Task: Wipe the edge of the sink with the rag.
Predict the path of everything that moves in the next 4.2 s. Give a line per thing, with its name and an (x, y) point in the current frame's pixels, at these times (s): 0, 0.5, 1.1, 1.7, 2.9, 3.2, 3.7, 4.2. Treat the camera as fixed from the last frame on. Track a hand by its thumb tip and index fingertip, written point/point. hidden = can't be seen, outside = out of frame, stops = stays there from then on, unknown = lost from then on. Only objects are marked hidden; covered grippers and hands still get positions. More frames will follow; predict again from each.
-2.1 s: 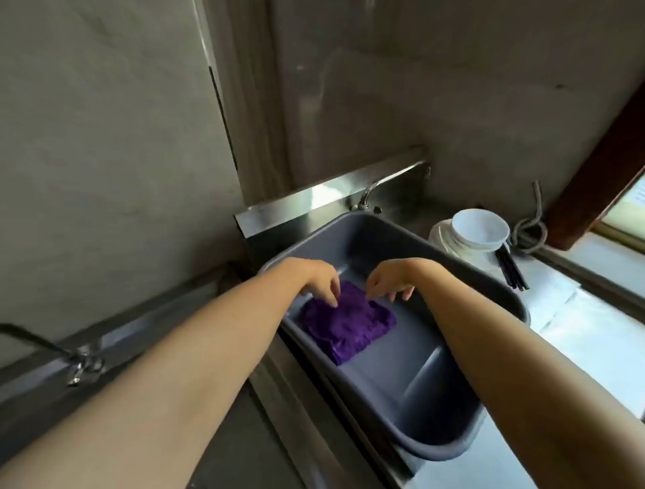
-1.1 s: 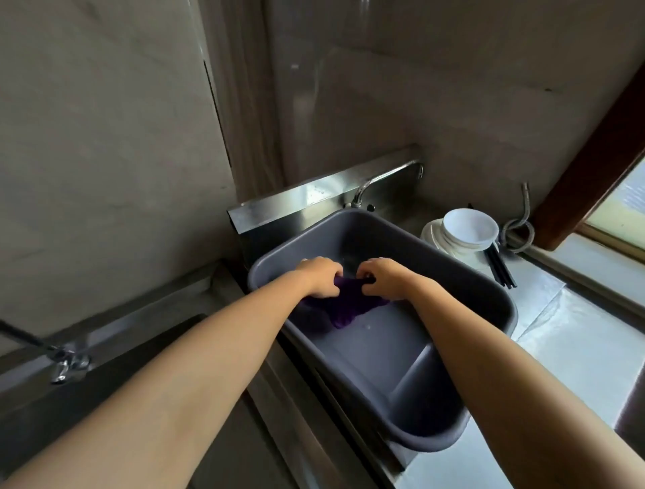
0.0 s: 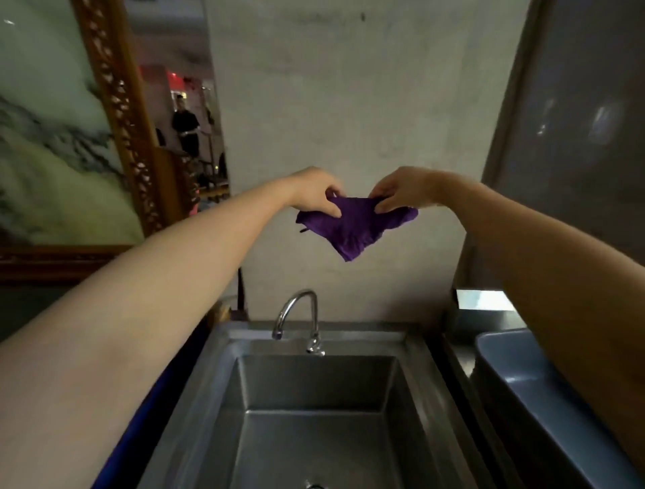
purple rag: (353, 224) (199, 287) (204, 308) (232, 340) (264, 341) (234, 348) (218, 359) (219, 362)
left hand: (340, 215)/(343, 205) (189, 282)/(194, 271) (198, 304)/(201, 299) (230, 333)/(232, 332) (213, 353)/(207, 342) (215, 354)/(207, 341) (210, 366)/(199, 360) (203, 384)/(189, 382)
right hand: (378, 209)/(369, 207) (214, 274)/(215, 269) (211, 296)/(213, 299) (244, 329)/(249, 328) (254, 344)/(275, 334) (225, 351)/(238, 339) (216, 352)/(218, 343) (207, 357)/(219, 344)

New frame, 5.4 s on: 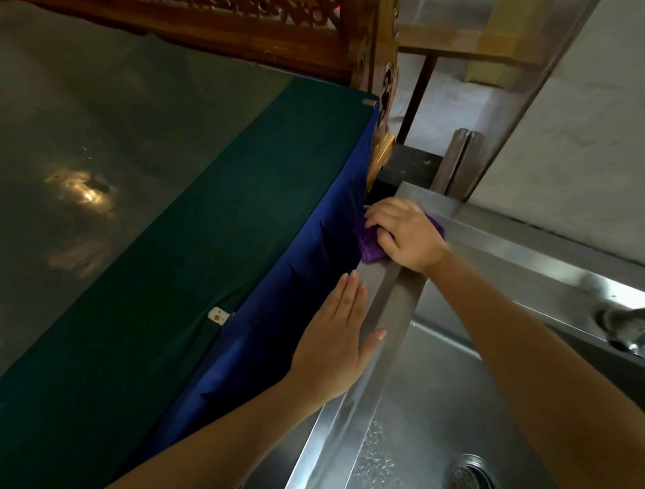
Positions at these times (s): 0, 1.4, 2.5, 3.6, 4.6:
purple rag: (395, 237) (350, 280) outside outside outside
left hand: (380, 322)/(356, 288) (346, 389)/(326, 345) outside outside outside
right hand: (378, 231)/(368, 226) (343, 281)/(339, 287) outside outside outside

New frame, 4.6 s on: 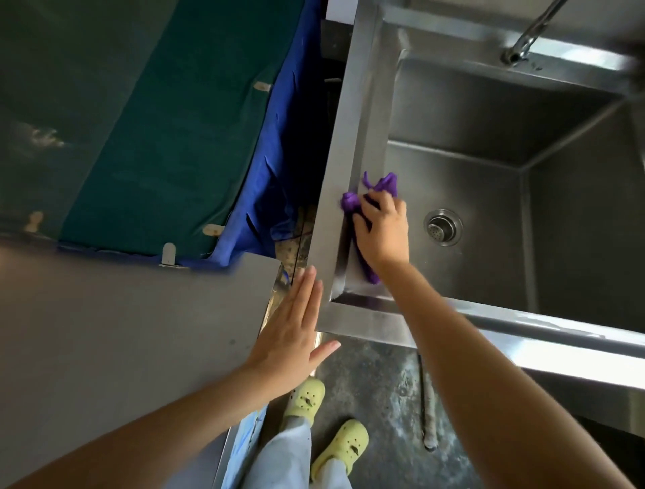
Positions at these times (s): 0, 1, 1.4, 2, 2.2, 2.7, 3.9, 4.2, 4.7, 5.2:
purple rag: (372, 210) (423, 298) (353, 282) (333, 269) (365, 282) (485, 307) outside outside outside outside
left hand: (339, 333)/(314, 279) (344, 326)/(315, 280) (331, 311)/(316, 270) (342, 219)/(349, 182) (351, 231)/(348, 192) (419, 313)/(414, 273) (622, 384)/(616, 321) outside outside outside
right hand: (359, 217)/(361, 204) (408, 312)/(413, 303) (339, 307)/(342, 280) (313, 297)/(318, 264) (348, 304)/(353, 286) (473, 319)/(476, 320) outside outside outside outside

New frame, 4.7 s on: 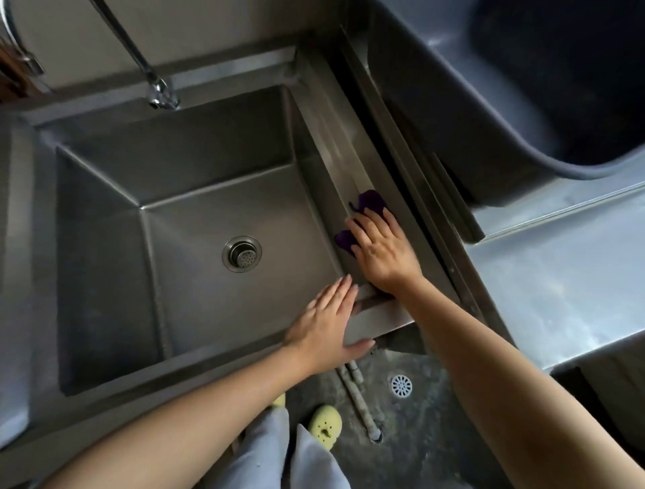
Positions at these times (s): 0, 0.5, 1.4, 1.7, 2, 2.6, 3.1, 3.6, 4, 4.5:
purple rag: (363, 222) (360, 228) (352, 204) (366, 235) (373, 291) (346, 201) (330, 146) (312, 114) (305, 101) (294, 80)
left hand: (374, 336)/(355, 274) (373, 336)/(356, 275) (381, 215)/(359, 184) (378, 250)/(377, 218) (390, 292)/(398, 276) (357, 203)/(360, 178) (338, 148)/(339, 118) (322, 115)/(322, 86) (314, 99)/(313, 73) (302, 77)/(299, 55)
right hand: (355, 245)/(356, 225) (349, 250)/(348, 227) (395, 214)/(389, 195) (397, 211)/(390, 197) (396, 210)/(388, 199) (369, 228)/(386, 194) (352, 176)/(362, 155) (326, 127)/(335, 100) (319, 106)/(324, 76) (311, 85)/(315, 64)

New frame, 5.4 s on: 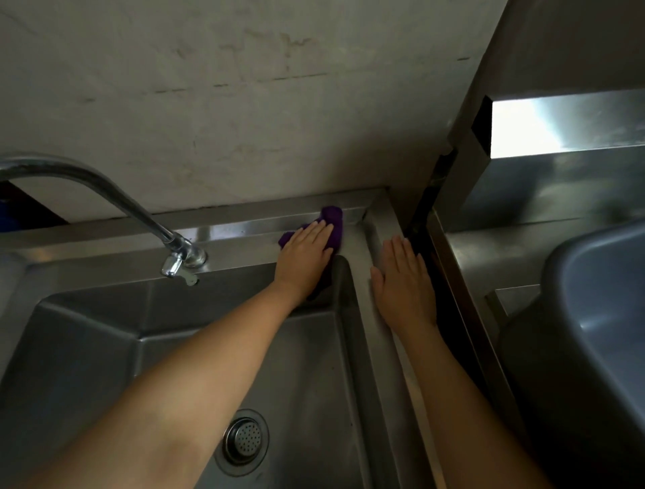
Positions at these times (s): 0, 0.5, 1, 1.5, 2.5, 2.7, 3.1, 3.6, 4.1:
purple rag: (316, 242) (339, 242) (295, 248) (279, 269) (262, 245) (253, 244) (200, 235) (222, 237) (244, 238)
left hand: (327, 243)/(326, 217) (351, 240)/(357, 215) (307, 248)/(313, 223) (289, 270)/(289, 244) (160, 237)/(145, 227) (165, 219)/(152, 204) (144, 198)/(154, 209) (148, 196)/(155, 209) (150, 191)/(156, 205)
right hand: (375, 264)/(389, 236) (372, 262)/(388, 235) (375, 264)/(390, 236) (368, 269)/(390, 241) (259, 258)/(259, 215) (244, 249)/(250, 215) (201, 238)/(178, 229) (186, 227)/(179, 235) (262, 233)/(236, 229)

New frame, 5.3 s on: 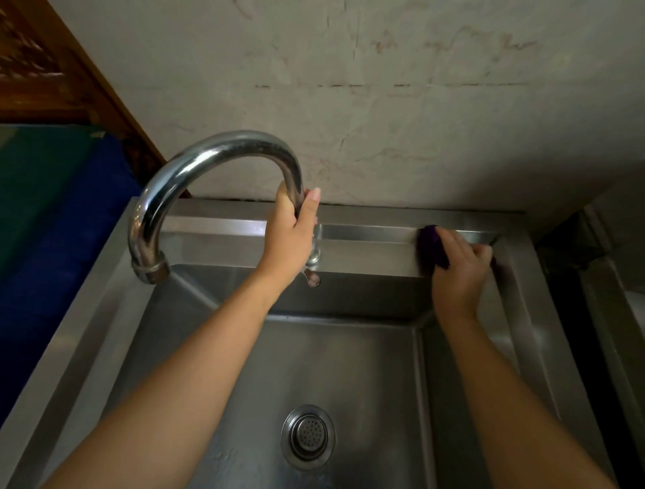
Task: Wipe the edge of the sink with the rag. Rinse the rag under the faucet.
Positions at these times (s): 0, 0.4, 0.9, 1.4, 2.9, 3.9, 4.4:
purple rag: (436, 250) (364, 264) (305, 354) (250, 357) (245, 343) (239, 345) (249, 345)
left hand: (314, 189)/(311, 194) (306, 218)/(304, 204) (275, 336)/(294, 362) (248, 333)/(258, 328) (235, 314)/(250, 312) (228, 318)/(227, 326) (235, 325)/(240, 336)
right hand: (449, 258)/(446, 228) (367, 276)/(361, 241) (306, 348)/(301, 324) (310, 305)/(317, 308) (284, 312)/(283, 308) (247, 341)/(252, 330) (257, 319)/(261, 328)

